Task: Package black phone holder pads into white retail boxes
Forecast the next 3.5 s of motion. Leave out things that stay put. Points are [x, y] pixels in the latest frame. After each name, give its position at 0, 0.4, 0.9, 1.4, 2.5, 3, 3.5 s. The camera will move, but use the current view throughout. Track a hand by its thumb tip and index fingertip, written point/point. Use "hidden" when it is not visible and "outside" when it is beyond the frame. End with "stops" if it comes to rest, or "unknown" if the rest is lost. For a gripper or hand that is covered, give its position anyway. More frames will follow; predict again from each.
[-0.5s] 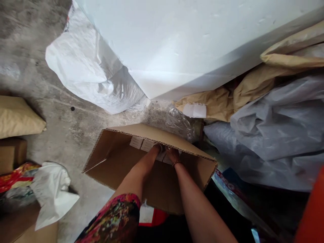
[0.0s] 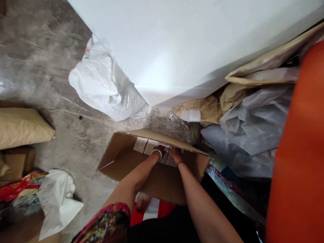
right hand: [166, 146]/[167, 144] [170, 156]/[166, 152] unknown

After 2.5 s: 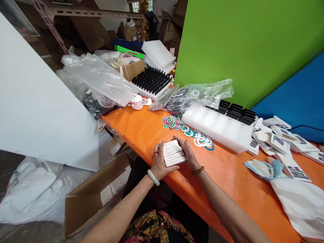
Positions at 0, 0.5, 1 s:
stack of white retail boxes: [174, 153] [173, 152] [165, 161]
left hand: [178, 167]/[162, 140] [177, 166]/[162, 139] [173, 175]/[162, 144]
right hand: [186, 138]/[173, 136] [185, 140]/[174, 136] [174, 163]/[162, 147]

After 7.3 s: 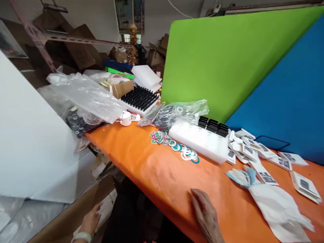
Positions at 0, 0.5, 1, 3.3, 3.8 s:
left hand: [107, 203]/[108, 204] [159, 169]/[165, 161] [172, 173]/[171, 164] [173, 174]/[172, 165] [171, 173]/[170, 164]
right hand: [194, 198]/[191, 191] [197, 200]/[192, 194] [197, 201]/[193, 198] unknown

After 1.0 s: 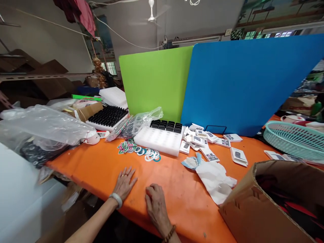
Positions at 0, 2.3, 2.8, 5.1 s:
left hand: [134, 177]/[135, 170] [134, 178]/[134, 171] [133, 178]/[134, 170] [136, 122]/[136, 118]

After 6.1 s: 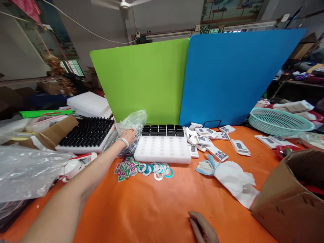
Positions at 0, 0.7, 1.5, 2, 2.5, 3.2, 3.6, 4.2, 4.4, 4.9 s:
black phone holder pad: hidden hidden hidden [178, 135] [179, 133] [189, 177] [201, 221] [201, 225] stops
left hand: [136, 138]/[136, 134] [131, 143]/[130, 140] [137, 151]/[136, 147] [141, 141]/[138, 140] [142, 142]/[141, 139] stops

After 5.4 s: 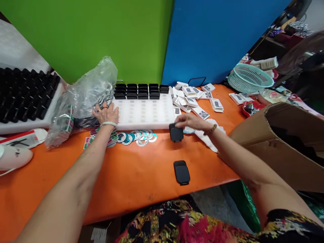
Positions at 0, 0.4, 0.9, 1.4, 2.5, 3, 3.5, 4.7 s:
black phone holder pad: [176, 132] [176, 150] stops
black phone holder pad: [154, 97] [154, 97] [153, 97] [157, 118] [164, 184] stops
black phone holder pad: [153, 92] [153, 92] [153, 92] [153, 92] [150, 92] [158, 141] [157, 156] [157, 156]
right hand: [175, 125]/[176, 124] [174, 140]/[175, 140] [154, 95]/[157, 95] [157, 108]/[161, 109] [151, 89]/[152, 92] [157, 128]/[159, 131] [152, 109]/[153, 113] [144, 164]/[143, 166]

